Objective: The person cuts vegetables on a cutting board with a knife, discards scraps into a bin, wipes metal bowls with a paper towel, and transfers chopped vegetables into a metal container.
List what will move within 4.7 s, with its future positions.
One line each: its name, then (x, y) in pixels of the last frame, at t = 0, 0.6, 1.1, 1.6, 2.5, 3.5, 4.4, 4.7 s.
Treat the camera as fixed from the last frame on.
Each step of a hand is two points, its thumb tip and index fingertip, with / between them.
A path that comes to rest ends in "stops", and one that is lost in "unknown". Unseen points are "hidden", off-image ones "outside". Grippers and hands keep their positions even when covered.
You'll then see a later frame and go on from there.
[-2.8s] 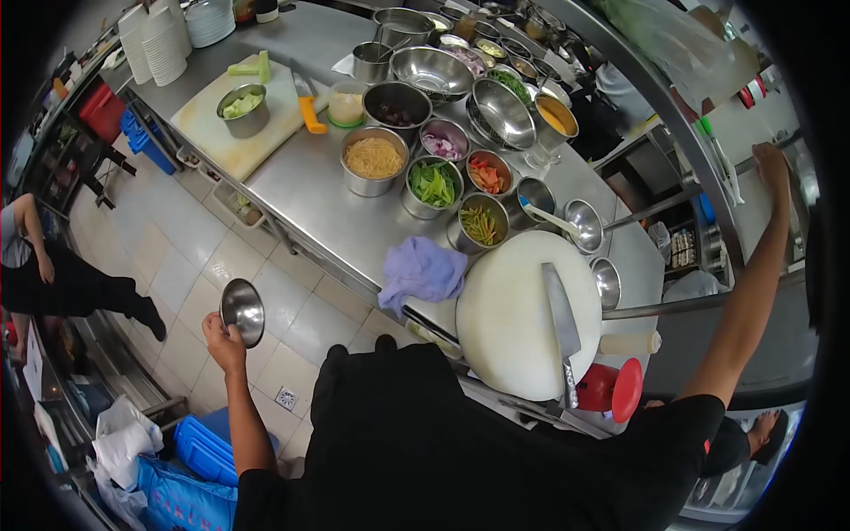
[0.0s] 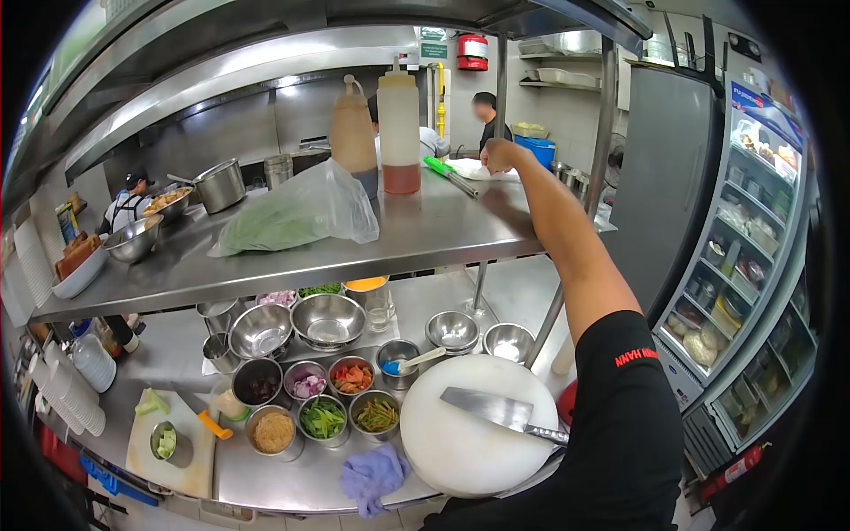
small round steel bowl: hidden hidden outside outside (583, 519) outside outside outside
white paper towel: hidden hidden (352, 498) outside (621, 478) (566, 514) outside outside

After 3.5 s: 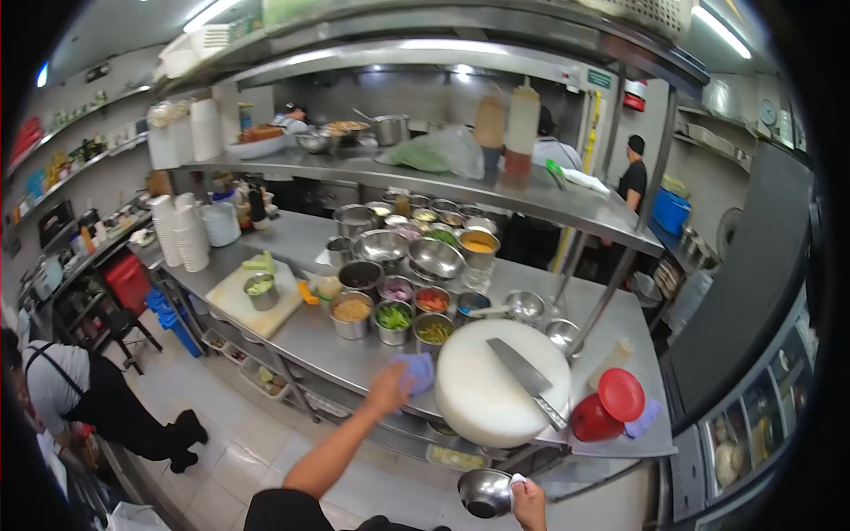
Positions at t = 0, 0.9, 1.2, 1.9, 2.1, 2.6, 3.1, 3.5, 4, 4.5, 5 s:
small round steel bowl: (486, 493) (406, 452) (423, 455) (420, 465) (421, 460) (405, 459) (407, 463) (413, 488) (411, 488) (393, 457) (392, 451)
white paper towel: (517, 483) (442, 475) (450, 473) (425, 474) (423, 469) (393, 468) (402, 476) (444, 501) (431, 474) (427, 473) (393, 462)
left hand: (411, 380)/(408, 369) (373, 437)/(392, 433) (377, 451)/(393, 450) (407, 467)/(407, 450) (403, 462)/(406, 445) (383, 451)/(407, 452) (388, 456)/(402, 458) (392, 462)/(416, 476) (385, 447)/(394, 453) (369, 446)/(388, 443) (371, 449)/(379, 443)
right hand: (516, 483)/(512, 479) (440, 476)/(436, 483) (450, 468)/(444, 476) (414, 495)/(412, 483) (408, 489)/(407, 467) (391, 494)/(396, 485) (413, 501)/(406, 493) (443, 510)/(456, 494) (425, 479)/(439, 478) (420, 479)/(411, 467) (390, 491)/(387, 477)

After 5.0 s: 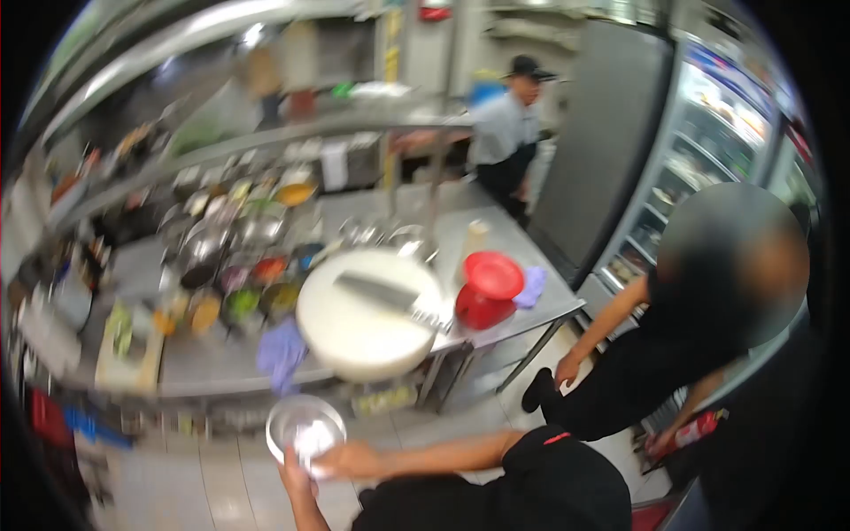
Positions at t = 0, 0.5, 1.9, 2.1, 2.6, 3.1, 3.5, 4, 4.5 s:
small round steel bowl: (305, 431) (277, 436) (232, 445) (215, 445) (227, 462) (216, 469) (224, 476) (220, 493) (241, 487)
white paper towel: (313, 442) (271, 439) (202, 447) (207, 431) (211, 443) (223, 458) (221, 485) hidden hidden
left hand: (286, 441)/(290, 431) (252, 445)/(258, 434) (217, 460)/(210, 450) (211, 465)/(193, 460) (200, 463)/(196, 471) (211, 491)/(208, 492) (223, 492)/(224, 496) (226, 508)/(230, 512) (250, 496)/(253, 503)
right hand: (330, 470)/(319, 459) (279, 476)/(267, 455) (205, 436)/(199, 440) (204, 423)/(206, 420) (209, 435)/(209, 429) (223, 454)/(222, 445) (230, 483)/(226, 482) (245, 503)/(239, 504) (235, 485)/(229, 482)

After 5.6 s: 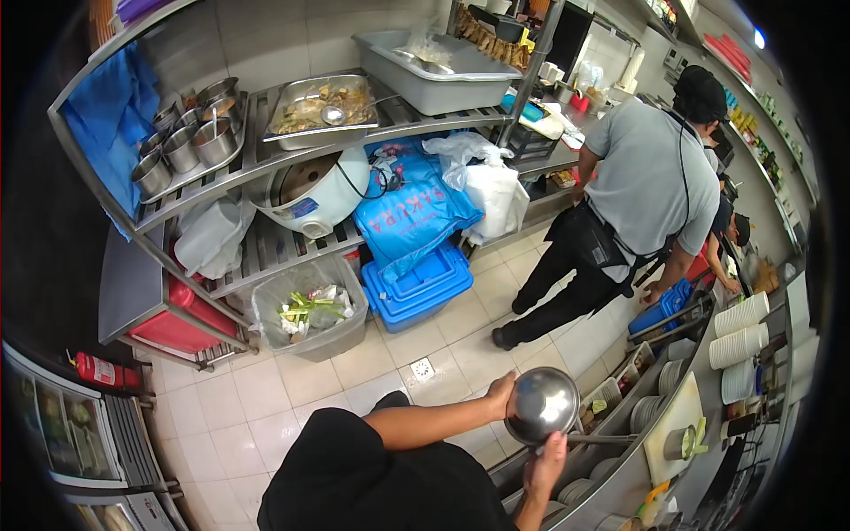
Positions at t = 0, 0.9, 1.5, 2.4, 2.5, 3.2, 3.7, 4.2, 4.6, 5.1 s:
small round steel bowl: (542, 405) (514, 372) (592, 393) (564, 329) (522, 319) (444, 333) (519, 337) (619, 382) (687, 382) (719, 388)
white paper towel: hidden (517, 383) (540, 373) (558, 367) (578, 341) (318, 252) hidden hidden hidden hidden
left hand: (513, 368)/(531, 384) (514, 370)/(511, 358) (538, 363)/(550, 376) (528, 324)/(542, 345) (507, 318)/(523, 337) (452, 324)/(467, 341) (499, 338)/(510, 352) (584, 357)/(583, 369) (654, 361)/(652, 364) (691, 377)/(686, 380)
right hand: (562, 431)/(552, 428) (499, 403)/(500, 392) (539, 382)/(541, 380) (566, 368)/(562, 354) (589, 360)/(587, 344) (401, 277)/(403, 274) (574, 372)/(573, 372) (652, 440)/(652, 441) (693, 428)/(708, 432) (690, 429)/(702, 431)

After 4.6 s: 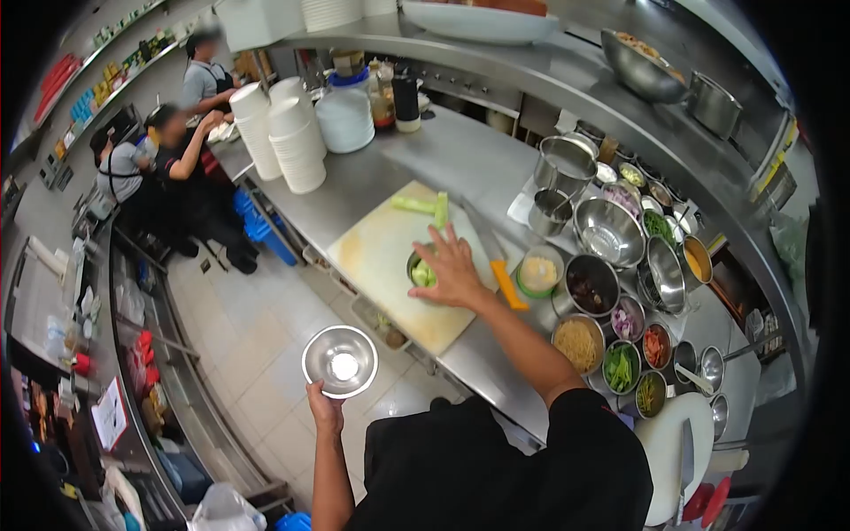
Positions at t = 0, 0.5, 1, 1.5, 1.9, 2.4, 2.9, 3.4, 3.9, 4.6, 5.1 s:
small round steel bowl: (340, 361) (359, 275) (420, 263) (417, 275) stops
cylindrical steel container: (428, 268) (432, 273) (468, 256) (371, 252) (368, 243) (411, 234) (426, 233) (432, 235) (435, 236) (410, 231) (400, 230)
chopped green vegetable pieces: (424, 272) (422, 273) (459, 252) (369, 242) (377, 235) hidden hidden hidden hidden (447, 241) (442, 241)
left hand: (319, 381)/(323, 371) (331, 281)/(337, 280) (393, 256)/(386, 256) (328, 246)/(367, 231) (335, 224)/(367, 221) (395, 218)/(390, 209) (422, 239)/(388, 198) (425, 240)/(389, 199) (424, 233)/(397, 201) (393, 220)/(408, 216) (377, 219)/(398, 214)
right hand: (415, 293)/(421, 245) (415, 290)/(418, 249) (441, 266)/(459, 220) (352, 249)/(362, 206) (369, 218)/(371, 207) (426, 219)/(410, 213) (439, 226)/(417, 212) (446, 229)/(423, 214) (454, 234)/(437, 220) (476, 236)/(459, 223) (476, 240)/(458, 226)

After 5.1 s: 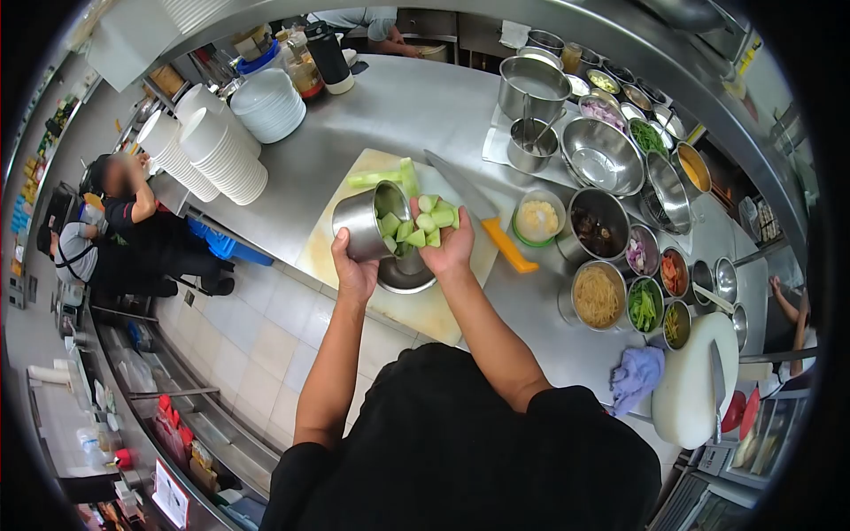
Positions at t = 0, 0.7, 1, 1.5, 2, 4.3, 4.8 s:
cylindrical steel container: (369, 222) (365, 233) (367, 231) (407, 234) (348, 220) hidden hidden
chopped green vegetable pieces: (422, 222) (394, 230) (413, 232) (410, 242) (408, 253) stops
left hand: (339, 230)/(361, 209) (326, 238)/(357, 214) (339, 235)/(359, 217) (420, 259)/(384, 203) (332, 226)/(337, 203) unknown
right hand: (461, 208)/(436, 198) (457, 203)/(429, 196) (451, 206)/(427, 202) (451, 217)/(438, 208) (473, 223)/(461, 218) unknown

